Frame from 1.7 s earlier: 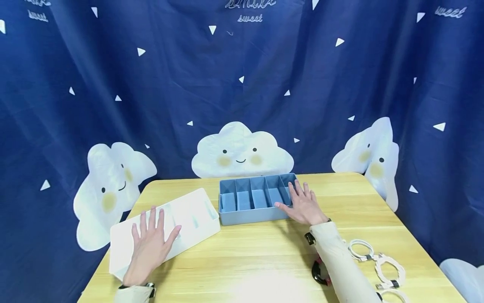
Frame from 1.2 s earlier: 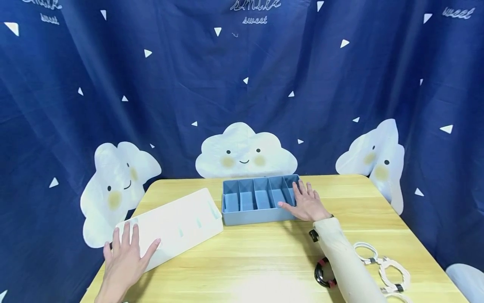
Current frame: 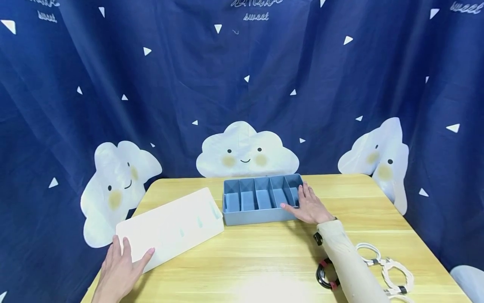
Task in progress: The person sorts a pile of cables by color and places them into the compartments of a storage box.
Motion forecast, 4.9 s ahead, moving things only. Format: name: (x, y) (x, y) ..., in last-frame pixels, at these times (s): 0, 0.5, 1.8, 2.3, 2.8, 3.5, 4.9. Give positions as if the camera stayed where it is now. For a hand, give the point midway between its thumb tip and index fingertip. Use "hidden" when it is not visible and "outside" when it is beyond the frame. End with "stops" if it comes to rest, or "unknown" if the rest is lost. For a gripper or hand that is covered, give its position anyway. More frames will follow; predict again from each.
white compartment storage box: (171, 229) (172, 227) (180, 217) (186, 214) (191, 212) (200, 209) (216, 207)
blue compartment storage box: (264, 199) hidden (267, 200) (272, 201) (277, 201) (285, 203) (301, 206)
left hand: (134, 246) (136, 244) (146, 230) (152, 226) (158, 224) (170, 219) (186, 215)

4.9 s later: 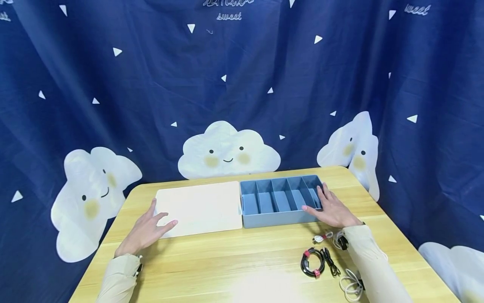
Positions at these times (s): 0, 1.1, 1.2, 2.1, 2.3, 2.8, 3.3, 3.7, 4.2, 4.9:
white compartment storage box: (199, 209) (206, 209) stops
blue compartment storage box: (283, 201) (291, 203) stops
left hand: (169, 219) (175, 219) (175, 219) (177, 213) (173, 209) (169, 208) unknown
right hand: (311, 198) (319, 201) stops

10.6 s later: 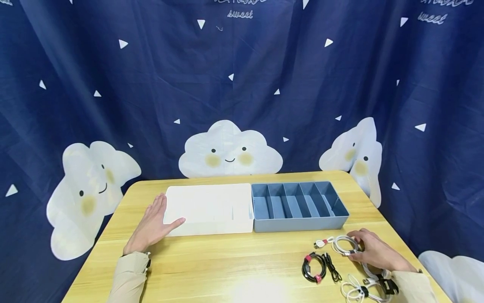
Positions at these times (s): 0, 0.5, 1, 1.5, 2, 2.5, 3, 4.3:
coiled white cable with dark strap: (346, 245) (345, 244) (342, 240) (339, 236) (333, 233) (329, 230) (325, 227) (314, 221)
right hand: (347, 249) (347, 248) (344, 245) (340, 240) (334, 238) (331, 235) (327, 232) (316, 226)

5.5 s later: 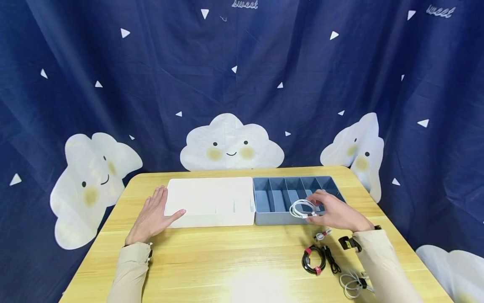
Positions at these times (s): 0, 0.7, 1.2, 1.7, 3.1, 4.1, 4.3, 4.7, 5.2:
coiled white cable with dark strap: (303, 209) (294, 204) (287, 201) (280, 198) (263, 193) (253, 192) (251, 193) (247, 195) (244, 198)
right hand: (305, 213) (296, 208) (289, 205) (282, 202) (265, 198) (255, 197) (254, 197) (247, 197) (245, 199)

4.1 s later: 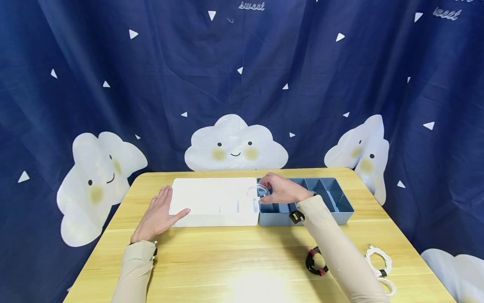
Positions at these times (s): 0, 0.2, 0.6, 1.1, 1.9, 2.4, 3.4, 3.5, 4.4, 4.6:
coiled white cable with dark strap: (258, 193) (256, 193) (252, 196) (248, 198) (247, 201) (246, 201) (244, 200) (244, 199) (249, 202) (248, 202)
right hand: (260, 198) (258, 198) (252, 197) (249, 199) (247, 201) (246, 202) (244, 201) (243, 201) (245, 198) (247, 198)

